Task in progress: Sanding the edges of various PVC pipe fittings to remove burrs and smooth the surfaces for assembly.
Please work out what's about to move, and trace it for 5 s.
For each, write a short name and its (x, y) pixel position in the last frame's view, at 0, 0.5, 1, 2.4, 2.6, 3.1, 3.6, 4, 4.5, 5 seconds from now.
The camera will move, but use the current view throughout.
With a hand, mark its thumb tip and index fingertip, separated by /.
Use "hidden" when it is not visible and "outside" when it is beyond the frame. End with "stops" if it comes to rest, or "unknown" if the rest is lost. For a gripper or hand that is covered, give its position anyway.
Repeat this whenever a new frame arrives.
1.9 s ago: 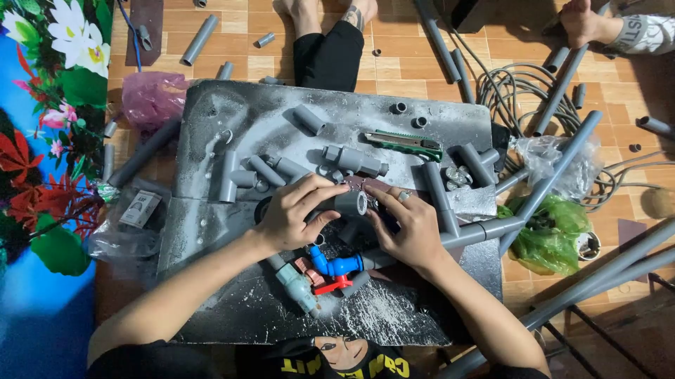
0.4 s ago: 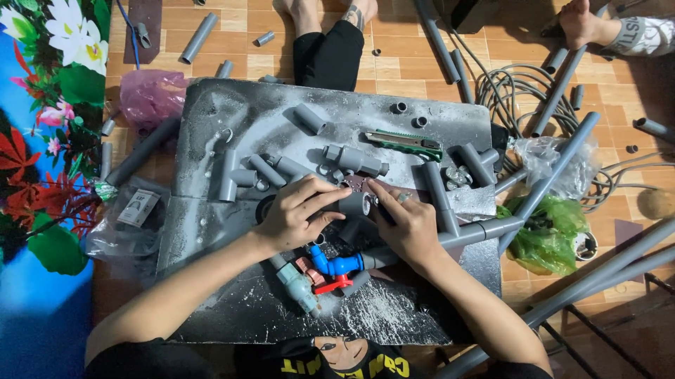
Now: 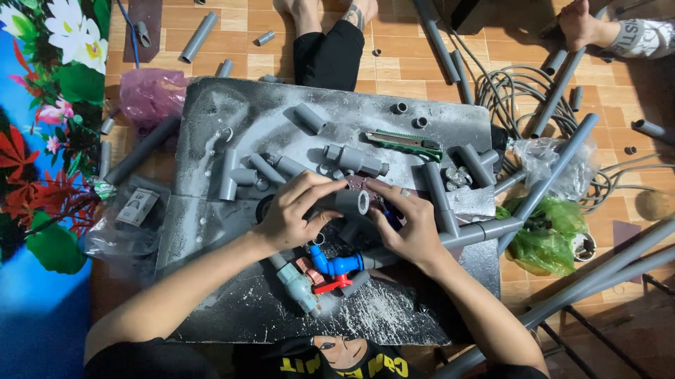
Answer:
grey PVC coupling fitting: (345, 201) (342, 199) (342, 200) (320, 195) (320, 195) (317, 191) (317, 185) (319, 179) (329, 190) (343, 200)
small blue-handled knife: (388, 214) (392, 212) (385, 213) (414, 195) (414, 195) (415, 195) (418, 196) (410, 215) (415, 214) (389, 211)
left hand: (342, 206)/(344, 182) (341, 200)/(341, 183) (336, 195)/(338, 185) (328, 185)/(332, 169) (327, 186)/(331, 168) (324, 193)/(325, 164) (318, 193)/(318, 156) (313, 188)/(317, 155) (337, 200)/(338, 166) (347, 207)/(345, 184)
right hand: (371, 207)/(364, 183) (381, 201)/(374, 180) (369, 206)/(369, 189) (367, 212)/(367, 212) (367, 212)/(364, 214) (368, 216)/(364, 215) (373, 209)/(368, 206) (391, 212)/(388, 187) (412, 208)/(399, 171) (378, 203)/(386, 175)

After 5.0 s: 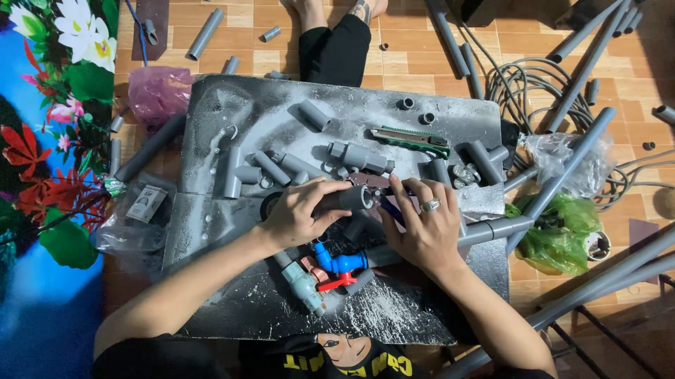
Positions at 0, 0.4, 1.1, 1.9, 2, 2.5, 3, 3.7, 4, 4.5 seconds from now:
right hand: (382, 202)/(390, 173) (380, 200)/(390, 176) (381, 199)/(387, 181) (379, 198)/(387, 176) (379, 198)/(387, 176) (378, 201)/(382, 184) (381, 202)/(383, 177) (377, 199)/(383, 175) (378, 201)/(380, 181) (381, 201)/(377, 183)

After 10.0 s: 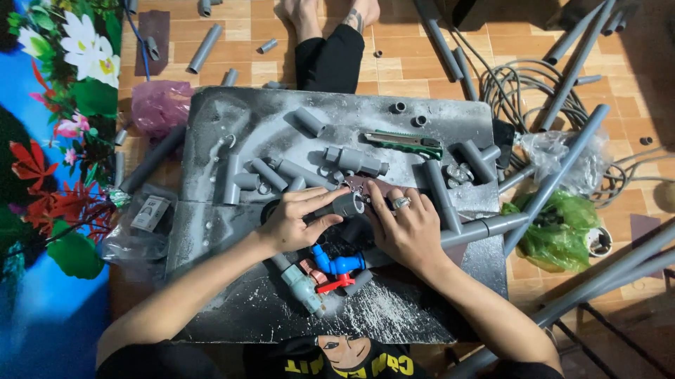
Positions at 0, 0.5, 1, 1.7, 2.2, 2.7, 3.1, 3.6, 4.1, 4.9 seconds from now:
right hand: (370, 204)/(370, 180) (377, 208)/(372, 190) (370, 209)/(370, 184) (374, 203)/(369, 182) (371, 205)/(367, 184) (379, 206)/(371, 180) (379, 205)/(370, 180) (381, 207)/(372, 183) (379, 215)/(373, 196) (381, 209)/(370, 181)

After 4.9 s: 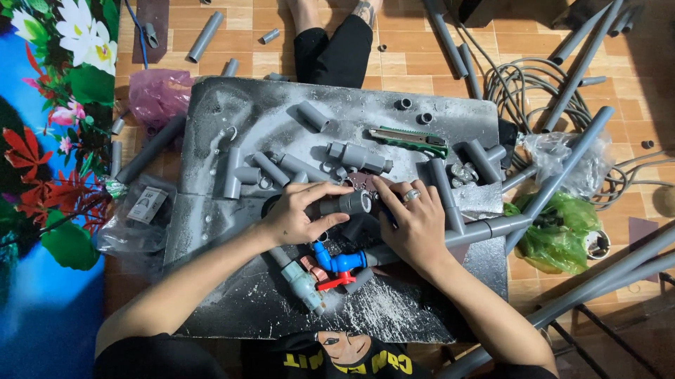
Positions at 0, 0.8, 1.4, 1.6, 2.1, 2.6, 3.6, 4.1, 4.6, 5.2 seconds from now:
small blue-handled knife: (386, 212) (385, 210) (388, 213) (389, 215) (389, 216) (405, 206) (386, 211) stops
right hand: (383, 206)/(374, 177) (380, 216)/(372, 197) (385, 209)/(371, 182) (383, 213)/(372, 185) (383, 211)/(372, 185) (399, 204)/(387, 184) (389, 202)/(380, 171) (390, 202)/(376, 177) (386, 220)/(371, 201) (384, 209)/(371, 179)

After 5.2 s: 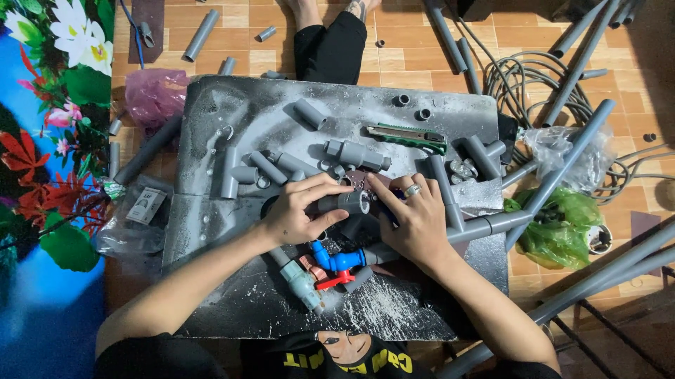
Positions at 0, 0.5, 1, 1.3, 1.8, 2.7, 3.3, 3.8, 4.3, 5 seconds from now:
right hand: (383, 207)/(369, 177) (384, 206)/(370, 170) (386, 205)/(370, 174) (384, 218)/(365, 196) (384, 213)/(369, 183) (390, 214)/(375, 203) (385, 204)/(377, 170) (387, 206)/(372, 176) (385, 212)/(371, 184) (382, 214)/(366, 187)

